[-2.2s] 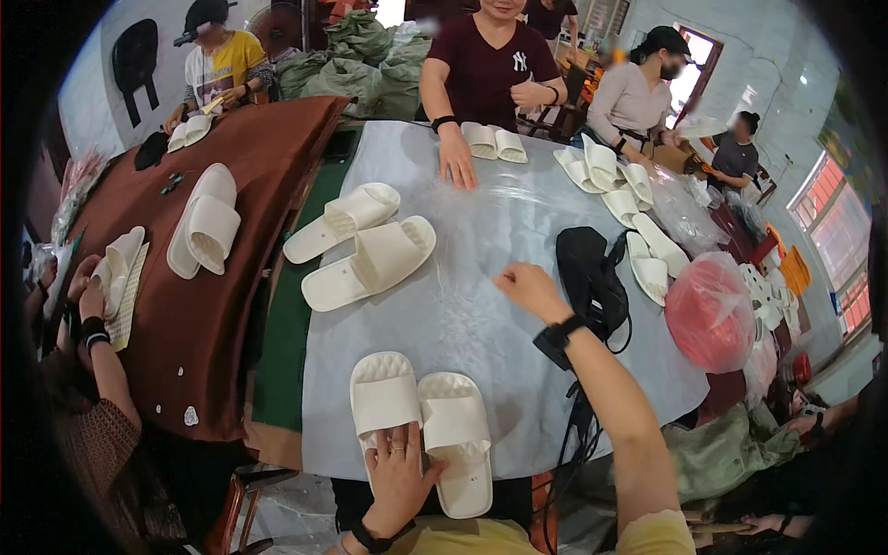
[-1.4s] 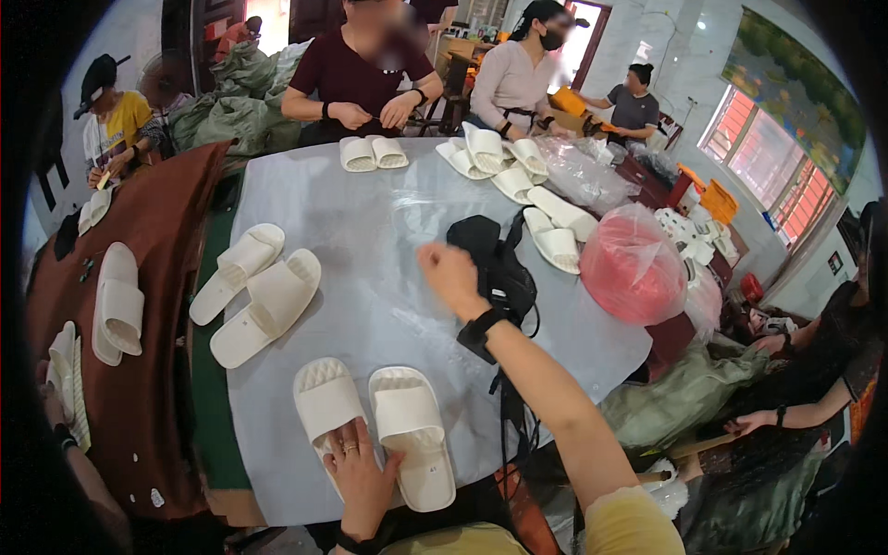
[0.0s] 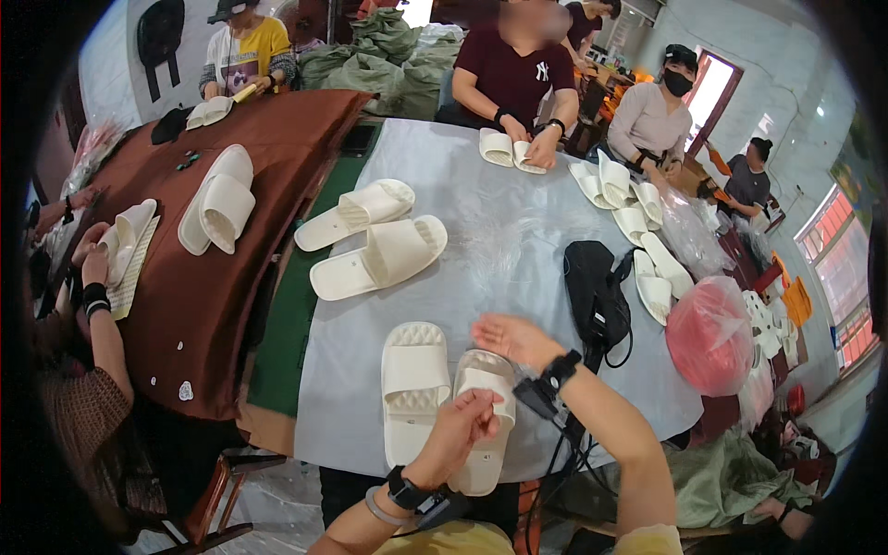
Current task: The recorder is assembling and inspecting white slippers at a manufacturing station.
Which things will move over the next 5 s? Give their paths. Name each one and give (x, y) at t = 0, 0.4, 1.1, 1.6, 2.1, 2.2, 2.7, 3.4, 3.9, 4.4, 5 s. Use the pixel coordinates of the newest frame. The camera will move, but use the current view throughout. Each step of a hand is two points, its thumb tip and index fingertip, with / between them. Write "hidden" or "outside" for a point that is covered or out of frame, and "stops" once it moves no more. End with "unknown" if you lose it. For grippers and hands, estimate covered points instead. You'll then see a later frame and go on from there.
thin clear plastic tie: (488, 372) hidden hidden hidden (374, 509) (386, 501) (450, 485) (448, 475) (472, 471) (468, 443) (474, 414)
left hand: (484, 393)/(497, 399) (450, 511)/(459, 518) (345, 529)/(355, 530) (286, 525)/(302, 533) (365, 530)/(371, 536) (379, 526)/(384, 533) (427, 473)/(442, 485) (436, 461)/(447, 465) (449, 482)/(470, 489) (459, 457)/(463, 440) (434, 441)/(431, 436)
right hand: (487, 315)/(477, 322) (506, 252)/(496, 257) (516, 449)/(506, 459) (482, 479)/(476, 493) (473, 510)/(466, 521) (477, 511)/(469, 523) (482, 508)/(470, 492) (449, 506)/(432, 500) (472, 453)/(476, 446) (476, 444)/(472, 436) (510, 423)/(508, 416)

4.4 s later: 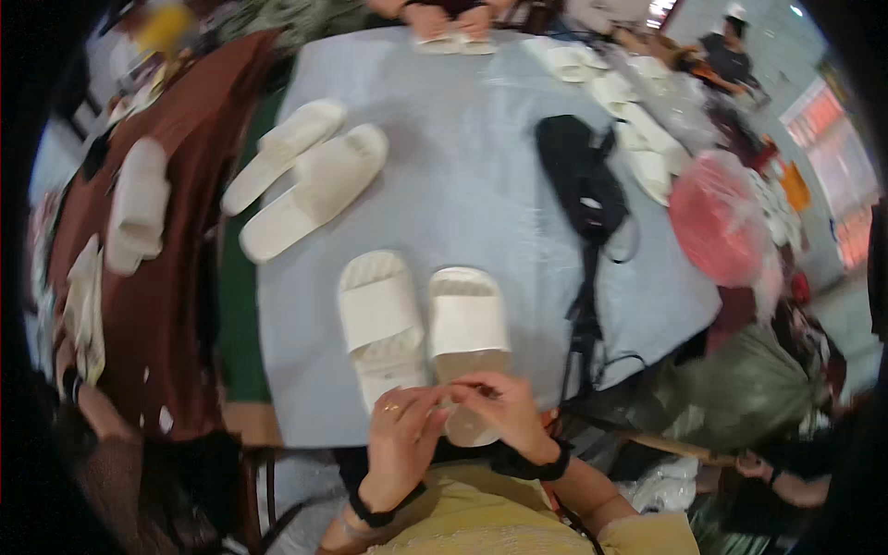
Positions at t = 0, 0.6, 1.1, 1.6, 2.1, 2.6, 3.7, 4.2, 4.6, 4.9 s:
white slipper, size 41: (469, 347) (469, 347) (469, 347) (469, 347) (464, 353) (457, 360) (446, 356) stops
thin clear plastic tie: (448, 393) (447, 357) (446, 326) (429, 329) (429, 323) (429, 328) (393, 278) (396, 260) (411, 268) (406, 265)
left hand: (441, 412)/(440, 393) (412, 396)/(407, 391) (436, 394)/(431, 394) (444, 374)/(436, 371) (456, 359)/(443, 364) (444, 382)/(435, 374) (346, 249)/(341, 248) (396, 268)/(390, 261) (407, 274)/(402, 269) (403, 273)/(400, 272)
right hand: (458, 391)/(453, 381) (491, 360)/(489, 349) (486, 296)/(479, 282) (440, 312)/(446, 311) (452, 300)/(446, 300) (457, 298)/(451, 289) (446, 249)/(436, 247) (412, 267)/(404, 253) (418, 263)/(412, 261) (420, 262)/(411, 263)

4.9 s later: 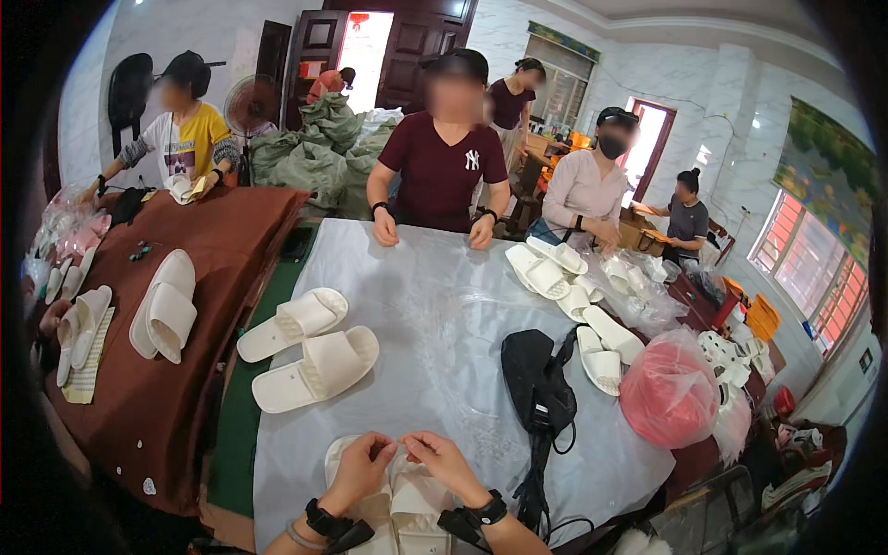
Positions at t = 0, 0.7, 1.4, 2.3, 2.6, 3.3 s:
dark flat pouch: hidden hidden (213, 411) (207, 405) (209, 409) (223, 446)
left hand: (395, 449)/(391, 447) (401, 455)/(395, 456) (406, 449)/(403, 448) (215, 435)/(201, 427) (224, 444)/(213, 429) (262, 479)/(224, 453)

